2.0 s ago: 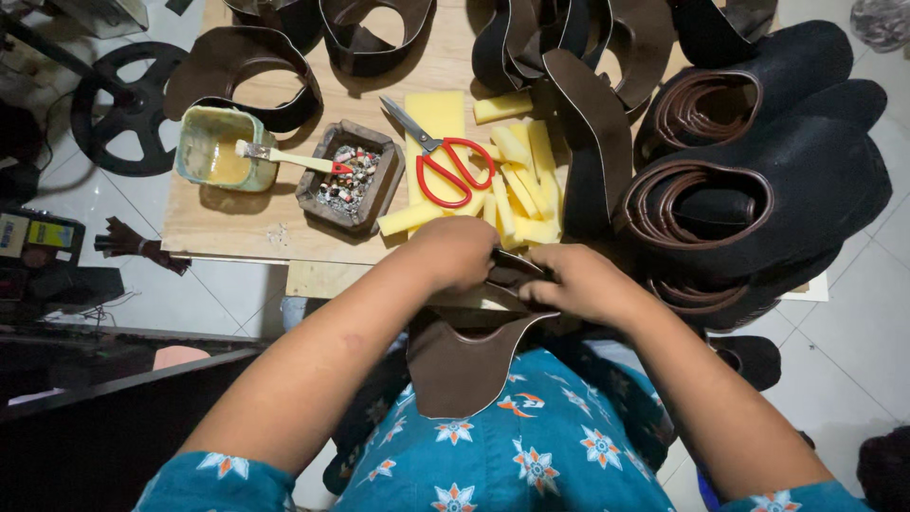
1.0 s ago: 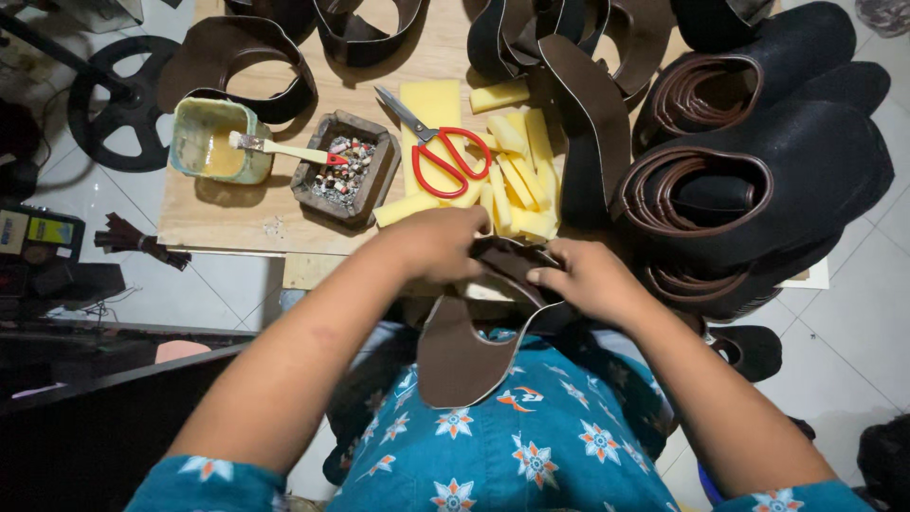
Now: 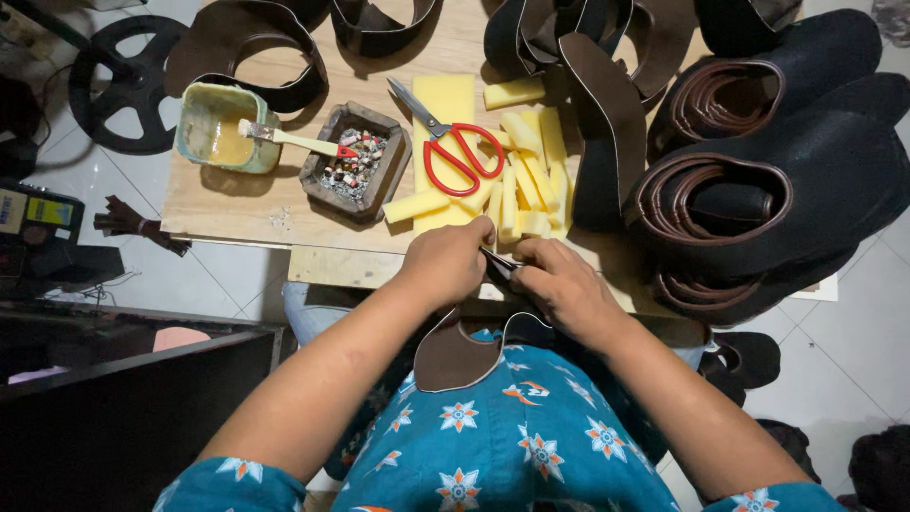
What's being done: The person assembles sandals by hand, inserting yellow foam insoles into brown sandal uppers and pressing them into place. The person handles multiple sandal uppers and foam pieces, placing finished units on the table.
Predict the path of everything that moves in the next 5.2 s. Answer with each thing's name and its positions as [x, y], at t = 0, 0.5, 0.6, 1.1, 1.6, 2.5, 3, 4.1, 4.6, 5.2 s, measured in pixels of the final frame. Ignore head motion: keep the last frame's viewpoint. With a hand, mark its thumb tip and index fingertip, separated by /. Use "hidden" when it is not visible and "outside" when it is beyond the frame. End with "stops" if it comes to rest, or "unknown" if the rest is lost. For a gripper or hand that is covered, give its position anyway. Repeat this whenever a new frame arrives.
black sandal upper with brown lining: [466, 344] [491, 315] [491, 314] [490, 315] [488, 321] [495, 319] [496, 318] [497, 318] [602, 202] [566, 192]
left hand: [475, 254]/[486, 240] [493, 283]/[507, 269] [495, 284]/[502, 273] [485, 288]/[496, 280] [491, 278]/[506, 263] [497, 275]/[511, 262] [499, 276]/[508, 262] [504, 273]/[501, 268] [507, 323]/[498, 252] [481, 247]/[488, 214]
right hand: [529, 293]/[519, 277] [527, 290]/[524, 277] [527, 293]/[523, 277] [529, 295]/[518, 271] [524, 290]/[516, 270] [524, 295]/[517, 269] [527, 298]/[513, 268] [532, 289]/[533, 268] [586, 224]/[575, 210] [545, 229]/[524, 228]

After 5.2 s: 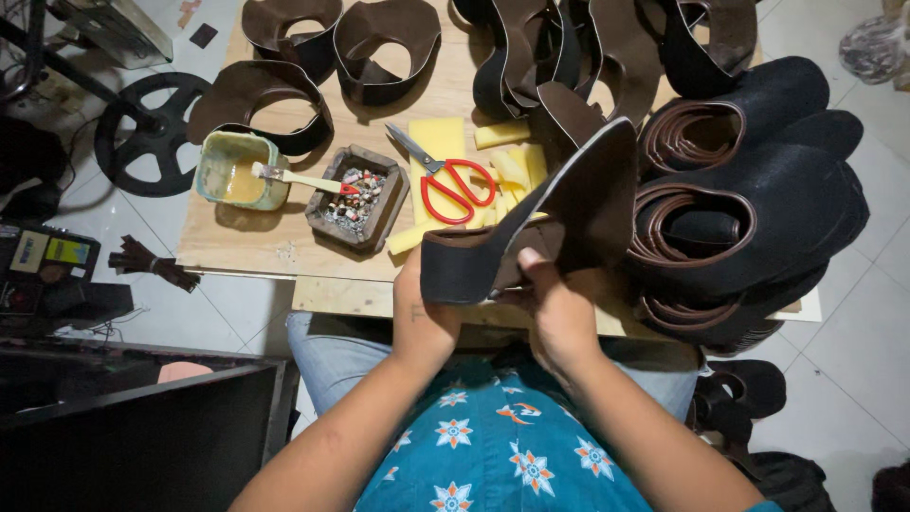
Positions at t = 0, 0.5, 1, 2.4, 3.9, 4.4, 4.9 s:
black sandal upper with brown lining: [540, 220] [549, 223] [525, 199] [432, 305] [471, 342] [471, 345] [473, 446]
left hand: [463, 270]/[468, 241] [472, 273]/[476, 241] [485, 267]/[478, 247] [375, 277]/[383, 266] [498, 292]/[491, 300] [510, 282]/[505, 287] [498, 370]/[496, 341]
right hand: [525, 255]/[507, 255] [520, 262]/[510, 263] [506, 259]/[502, 245] [527, 290]/[537, 276] [506, 294]/[514, 275] [517, 284]/[514, 260] [531, 349]/[509, 328]

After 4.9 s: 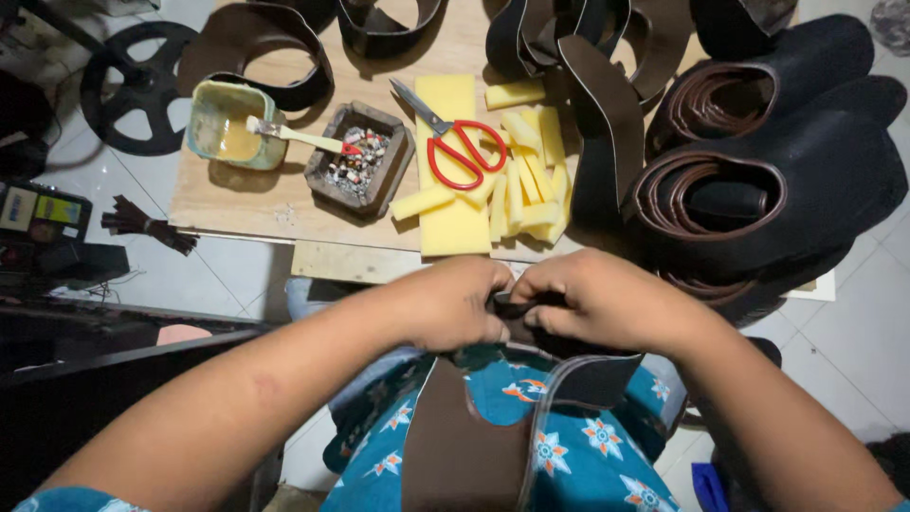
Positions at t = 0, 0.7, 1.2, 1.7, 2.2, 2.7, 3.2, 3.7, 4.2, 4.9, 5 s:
black sandal upper with brown lining: [476, 420] [472, 424] [543, 249] [541, 229] [545, 261] [525, 264] [488, 179] [557, 233] [521, 201] [488, 181] [515, 238]
left hand: [504, 343]/[503, 314] [489, 339]/[494, 325] [499, 289]/[490, 238] [474, 257]/[478, 246] [470, 289]/[469, 268] [459, 284]/[464, 275] [468, 254]/[479, 252] [480, 278]/[496, 246] [477, 300]/[484, 265] [457, 256]/[459, 240] [491, 278]/[472, 238]
right hand: [540, 323]/[517, 300] [535, 359]/[537, 320] [581, 226]/[590, 212] [549, 227]/[538, 224] [531, 260]/[530, 243] [551, 254]/[538, 232] [525, 255]/[529, 228] [517, 233]/[525, 231] [530, 224]/[540, 215] [492, 248]/[496, 228] [488, 243]/[495, 231]

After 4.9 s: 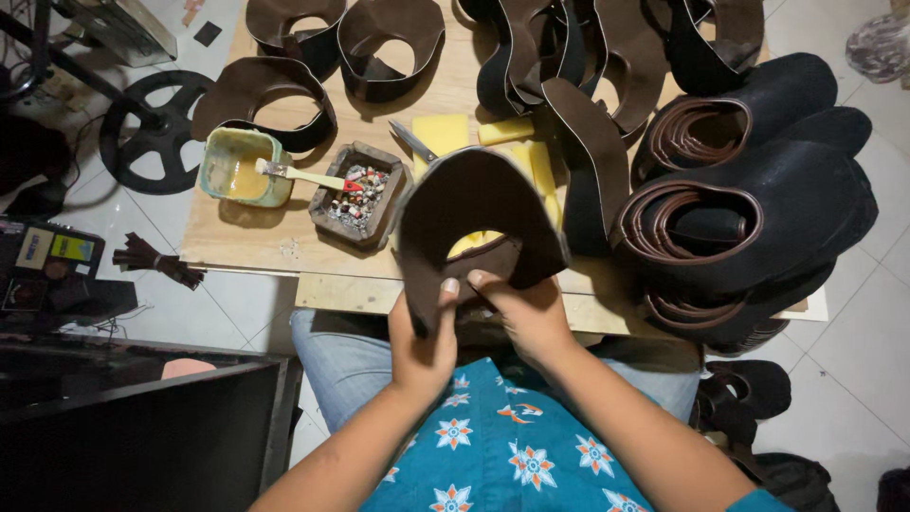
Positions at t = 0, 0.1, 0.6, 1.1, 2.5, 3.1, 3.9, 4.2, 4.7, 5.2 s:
black sandal upper with brown lining: [479, 216] [506, 269] [551, 280] [511, 251] [485, 300] [494, 290] [548, 260] [399, 381] [409, 327] [455, 375]
left hand: [450, 288]/[452, 272] [483, 309]/[464, 271] [468, 256]/[470, 247] [467, 265]/[481, 230] [472, 335]/[499, 311] [500, 312]/[517, 293] [495, 300]/[505, 283] [499, 308]/[513, 308] [489, 306]/[491, 273] [480, 297]/[466, 283]
right hand: [485, 280]/[489, 260] [482, 274]/[488, 262] [494, 276]/[491, 260] [502, 271]/[493, 265] [556, 330]/[532, 276] [576, 295]/[562, 286] [606, 352]/[628, 337] [543, 320]/[547, 292] [540, 308]/[533, 295] [531, 308]/[525, 298]

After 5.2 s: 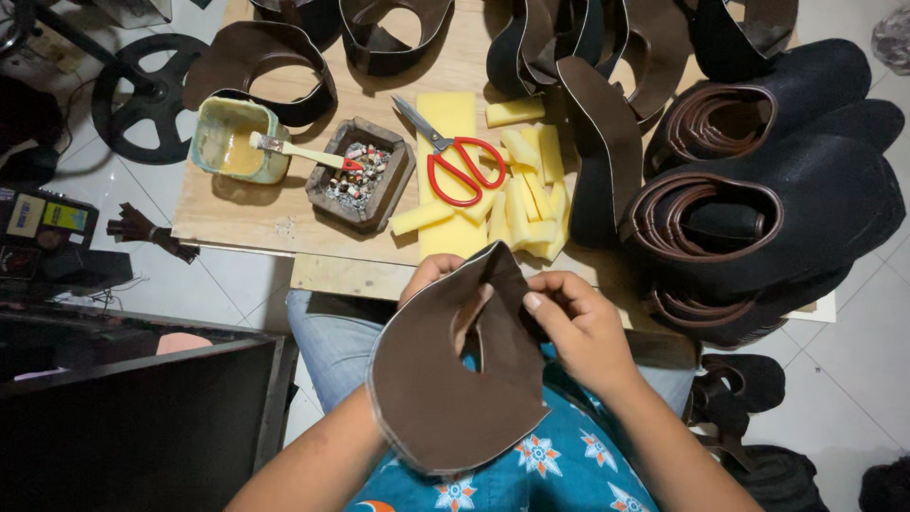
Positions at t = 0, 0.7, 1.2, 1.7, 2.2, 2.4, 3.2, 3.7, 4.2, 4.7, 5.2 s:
black sandal upper with brown lining: [452, 367] [468, 409] [476, 361] [436, 316] [443, 309] [448, 313] stops
left hand: [481, 289]/[468, 273] [453, 276]/[455, 261] [489, 311]/[483, 270] [479, 291]/[483, 284] [507, 275]/[508, 274] [508, 283]/[507, 278] [502, 298]/[499, 295] [497, 296]/[489, 297] [500, 303]/[492, 304] [507, 305]/[495, 307] [497, 300]/[505, 268]
right hand: [534, 302]/[528, 291] [515, 325]/[515, 305] [510, 322]/[508, 311] [519, 310]/[523, 283] [509, 310]/[510, 289] [512, 292]/[516, 284] [515, 283]/[512, 264] [510, 287]/[505, 269] [507, 285]/[513, 271] [508, 281]/[508, 270] [521, 297]/[506, 282]

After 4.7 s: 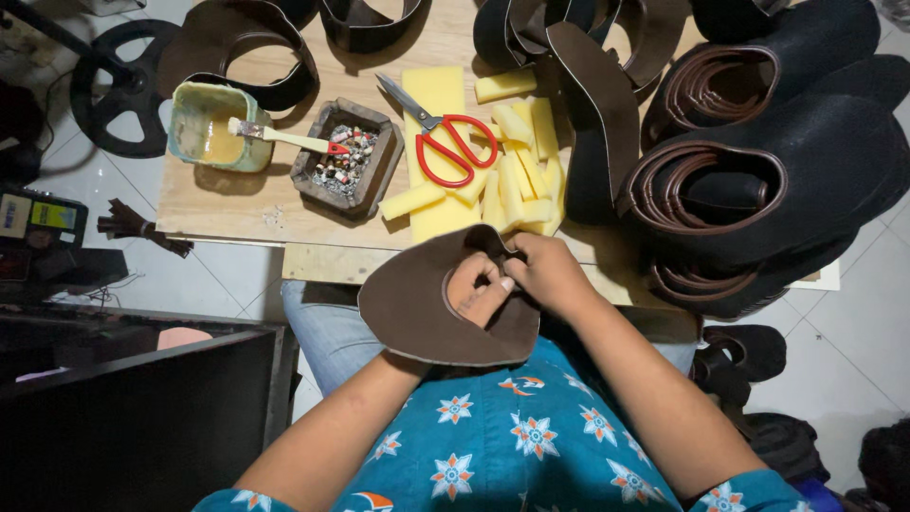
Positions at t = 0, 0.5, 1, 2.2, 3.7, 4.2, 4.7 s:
black sandal upper with brown lining: [435, 302] [441, 300] [425, 339] [440, 333] [464, 332] [453, 345] [455, 349]
left hand: [505, 285]/[493, 288] [494, 281]/[502, 247] [483, 298]/[492, 262] [502, 325]/[490, 265] [500, 303]/[492, 262] [483, 284]/[497, 275] [500, 288]/[510, 258]
right hand: [505, 261]/[505, 250] [519, 277]/[503, 262] [516, 287]/[515, 271] [493, 300]/[519, 285] [508, 274]/[515, 271] [498, 296]/[507, 279] [507, 272]/[510, 264]

